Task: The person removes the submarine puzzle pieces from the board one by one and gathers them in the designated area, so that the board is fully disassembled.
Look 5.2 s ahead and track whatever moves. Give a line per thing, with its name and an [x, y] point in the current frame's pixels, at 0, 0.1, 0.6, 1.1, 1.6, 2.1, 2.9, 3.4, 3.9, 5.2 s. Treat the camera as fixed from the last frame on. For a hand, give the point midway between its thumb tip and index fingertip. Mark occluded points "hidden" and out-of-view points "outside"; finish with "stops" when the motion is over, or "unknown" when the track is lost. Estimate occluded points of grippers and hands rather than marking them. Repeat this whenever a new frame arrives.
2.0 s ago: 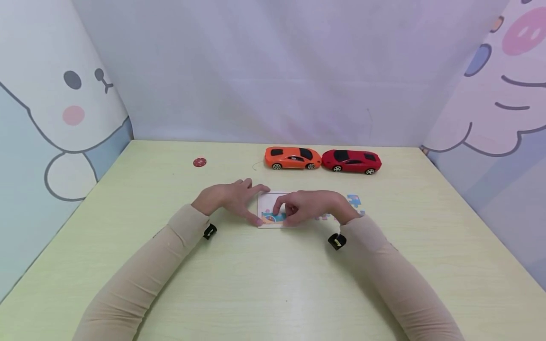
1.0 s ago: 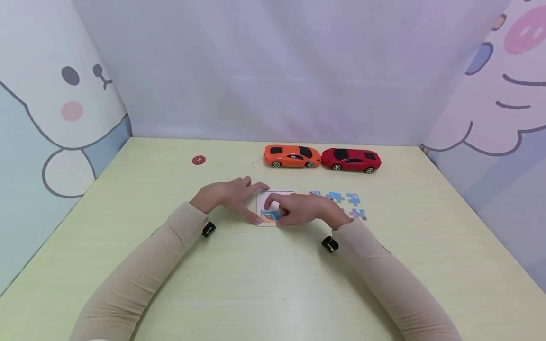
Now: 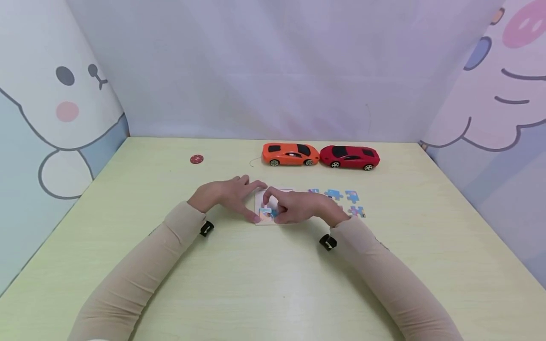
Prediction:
blue and orange corner puzzle piece: [265, 214] [265, 214] [266, 212] [265, 213] [266, 213] [266, 213] [285, 214] [301, 212] [312, 217] [321, 226]
right hand: [269, 215] [270, 214] [268, 212] [262, 207] [265, 207] [266, 207] [287, 210] [304, 207] [314, 213] [322, 221]

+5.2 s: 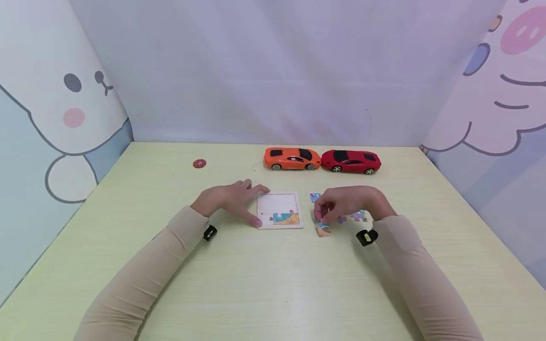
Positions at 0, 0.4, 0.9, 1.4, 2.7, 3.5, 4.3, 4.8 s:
blue edge puzzle piece: [280, 218] [280, 218] [280, 218] [280, 218] [280, 218] [281, 217] [283, 218] [292, 212]
right hand: [324, 225] [324, 226] [323, 227] [318, 225] [287, 222] [286, 221] [287, 219] [298, 212]

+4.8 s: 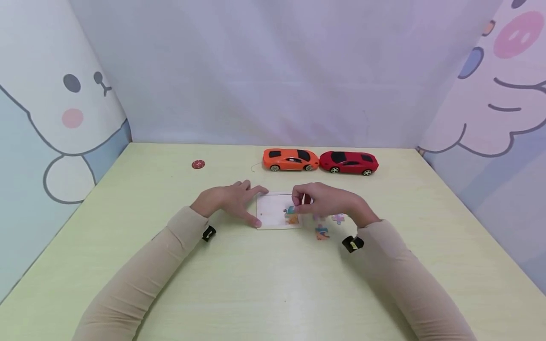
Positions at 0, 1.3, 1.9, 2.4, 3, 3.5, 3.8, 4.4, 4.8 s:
blue edge puzzle piece: [291, 212] [334, 220] [343, 230] stops
right hand: [297, 212] [341, 219] [346, 227] [348, 230] [348, 228] [349, 228] [348, 227] [347, 226] [342, 223]

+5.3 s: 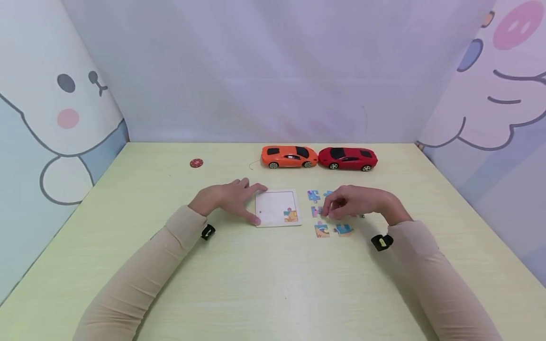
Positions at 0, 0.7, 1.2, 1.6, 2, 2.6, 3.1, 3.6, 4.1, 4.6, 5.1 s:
orange and teal corner puzzle piece: [291, 216] [291, 216] [291, 216] [291, 216] [291, 216] [291, 215] [291, 215] [296, 213] [306, 211] [325, 213] [338, 217]
right hand: [329, 218] [313, 217] [300, 216] [294, 219] [294, 220] [293, 213] [292, 213] [296, 210] [307, 207] [327, 209] [340, 212]

